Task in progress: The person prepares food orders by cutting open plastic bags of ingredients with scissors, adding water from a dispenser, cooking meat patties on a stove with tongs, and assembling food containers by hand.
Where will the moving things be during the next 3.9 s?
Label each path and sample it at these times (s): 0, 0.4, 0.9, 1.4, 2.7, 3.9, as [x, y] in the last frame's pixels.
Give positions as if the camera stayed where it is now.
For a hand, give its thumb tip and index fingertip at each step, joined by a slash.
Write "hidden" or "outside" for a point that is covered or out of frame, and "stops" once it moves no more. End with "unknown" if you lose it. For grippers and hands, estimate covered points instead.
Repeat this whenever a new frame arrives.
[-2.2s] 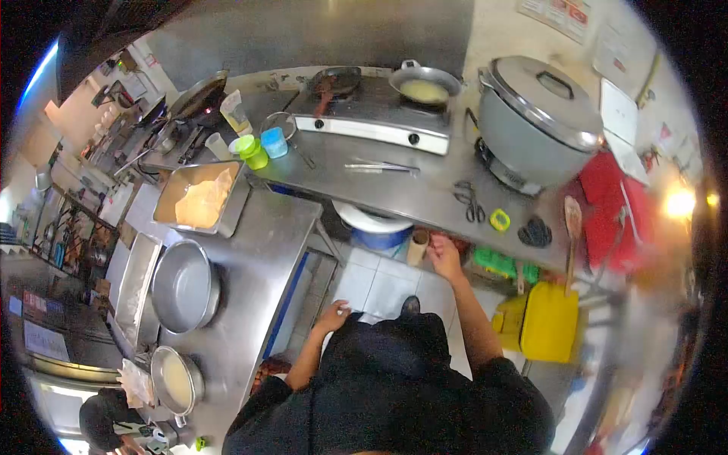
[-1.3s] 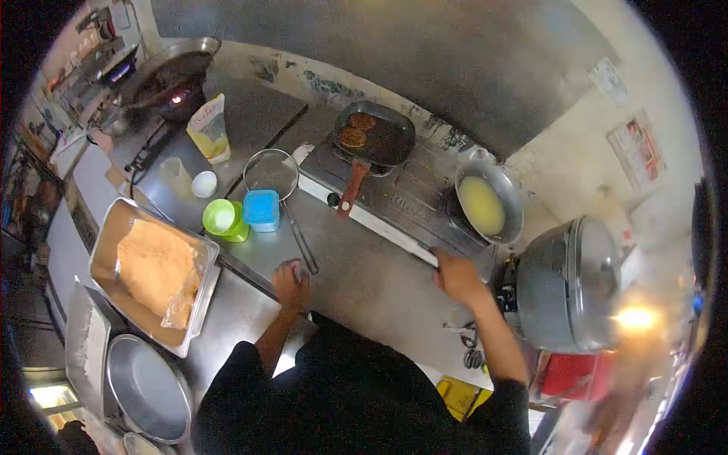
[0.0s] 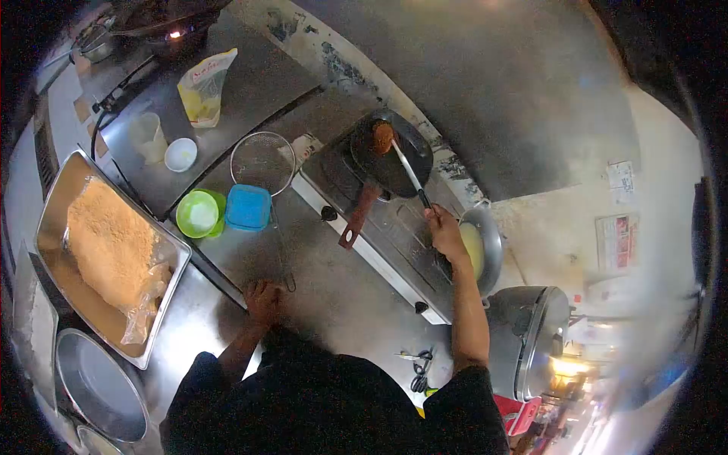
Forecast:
metal tongs with black grips: [409, 173] [405, 196] [393, 178] [393, 177] [399, 185] [441, 217]
round brown meat patty: [382, 138] [370, 152] [370, 152] [370, 152] [378, 158] [380, 165]
left hand: [280, 292]/[277, 286] [280, 292]/[279, 287] [283, 292]/[281, 288] [281, 293]/[279, 288] [284, 293]/[282, 291] [297, 266]/[295, 261]
right hand: [427, 211]/[426, 208] [423, 223]/[431, 213] [404, 205]/[407, 206] [401, 204]/[408, 207] [412, 209]/[417, 206] [437, 254]/[439, 249]

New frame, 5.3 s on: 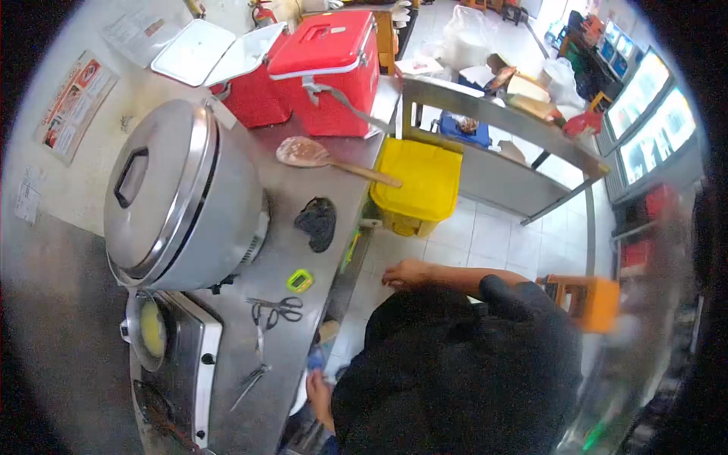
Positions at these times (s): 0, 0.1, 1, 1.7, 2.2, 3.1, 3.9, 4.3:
white, green and orange paper food box: hidden hidden hidden [525, 81] [521, 81] [517, 42] [624, 372] [621, 394]
left hand: [318, 375]/[318, 373] [353, 335]/[351, 332] [495, 328]/[491, 328] [532, 255]/[527, 257] [544, 273]/[541, 275] [550, 281]/[547, 283] [586, 301]/[585, 298] [626, 387]/[614, 390]
right hand: [392, 288]/[387, 284] [438, 245]/[436, 239] [543, 135]/[540, 138] [532, 88]/[517, 75] [529, 88]/[508, 66] [539, 97]/[511, 78] [625, 358]/[622, 381] [621, 395]/[627, 400]

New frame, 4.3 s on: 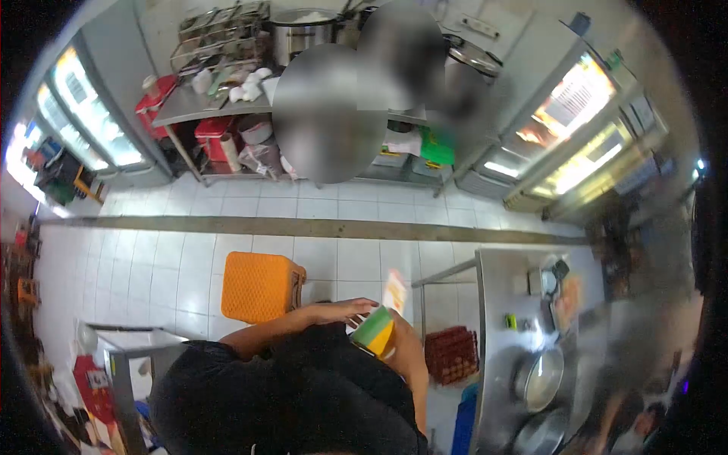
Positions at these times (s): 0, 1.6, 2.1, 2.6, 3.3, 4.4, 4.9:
white, green and orange paper food box: [379, 322] [250, 195] [294, 229] [347, 269] [352, 384] outside outside
left hand: [367, 308]/[372, 309] [256, 178]/[245, 208] unknown
right hand: [377, 348]/[394, 310] outside unknown

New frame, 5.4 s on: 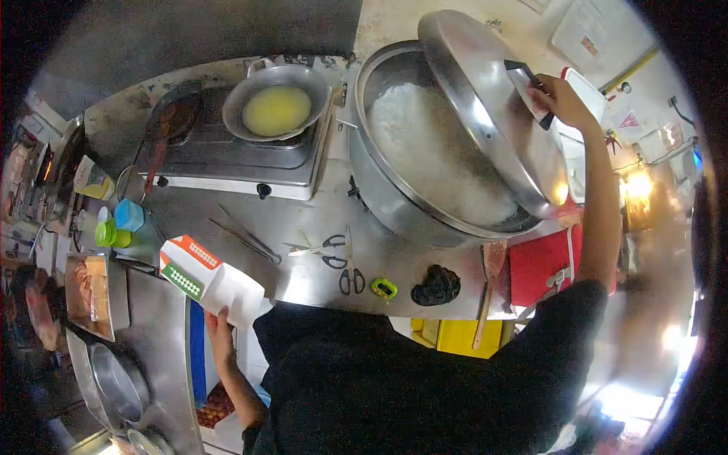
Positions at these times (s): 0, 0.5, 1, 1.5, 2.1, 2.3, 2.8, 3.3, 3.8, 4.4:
metal tongs with black grips: [247, 235] [247, 235] [247, 235] [247, 235] [233, 235] [237, 240] [214, 221] [151, 136] [151, 122] [244, 247]
white, green and orange paper food box: [212, 281] [223, 267] [210, 290] [191, 261] [206, 238] [197, 236] stops
large steel rice cooker lid: [498, 108] [488, 123] [467, 119] [463, 118] [444, 118] stops
left hand: [225, 309]/[217, 297] [234, 294]/[225, 280] [222, 315]/[214, 303] [191, 288]/[187, 276] [197, 258]/[193, 246] [181, 243]/[165, 229] [142, 176]/[153, 175] [150, 173]/[152, 176] [143, 177]/[151, 180] [28, 274]/[43, 240]
right hand: [531, 93]/[532, 89] [519, 96]/[524, 96] [492, 96]/[498, 94] [490, 94]/[489, 70] [251, 260]/[256, 241] [257, 271]/[260, 254] [230, 254]/[238, 243] [163, 140]/[172, 133] [166, 127]/[175, 118] [271, 274]/[276, 260]

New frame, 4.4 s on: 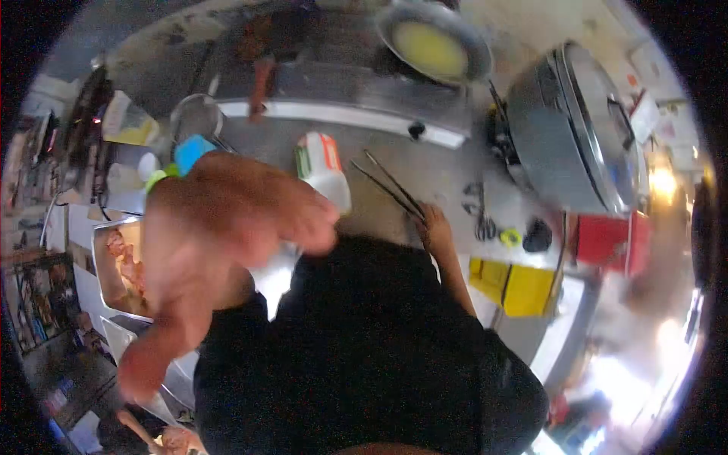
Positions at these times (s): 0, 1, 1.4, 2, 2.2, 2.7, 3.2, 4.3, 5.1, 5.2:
metal tongs with black grips: [389, 188] [434, 227] [434, 227] [379, 184] [377, 178] [398, 180] [309, 52] [251, 34] [244, 39] [243, 38]

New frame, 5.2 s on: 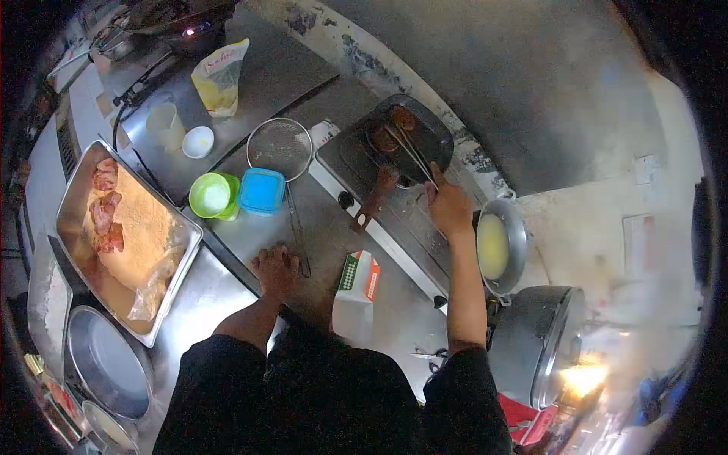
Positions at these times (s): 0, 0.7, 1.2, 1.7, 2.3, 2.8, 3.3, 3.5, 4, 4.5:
metal tongs with black grips: [412, 154] [414, 156] [417, 171] [411, 169] [417, 173] [433, 182] [431, 159] [444, 164] [417, 161] [415, 175]
round brown meat patty: [386, 139] [386, 139] [386, 139] [386, 134] [386, 133] [397, 132] [409, 132] [414, 132] [390, 138] [387, 135]
right hand: [429, 183]/[435, 166] [424, 186]/[433, 169] [444, 203]/[454, 186] [434, 197]/[442, 189] [438, 196]/[452, 193] [435, 206]/[446, 203] [446, 197]/[446, 199] [456, 194]/[455, 212] [438, 196]/[442, 205] [432, 197]/[448, 196]

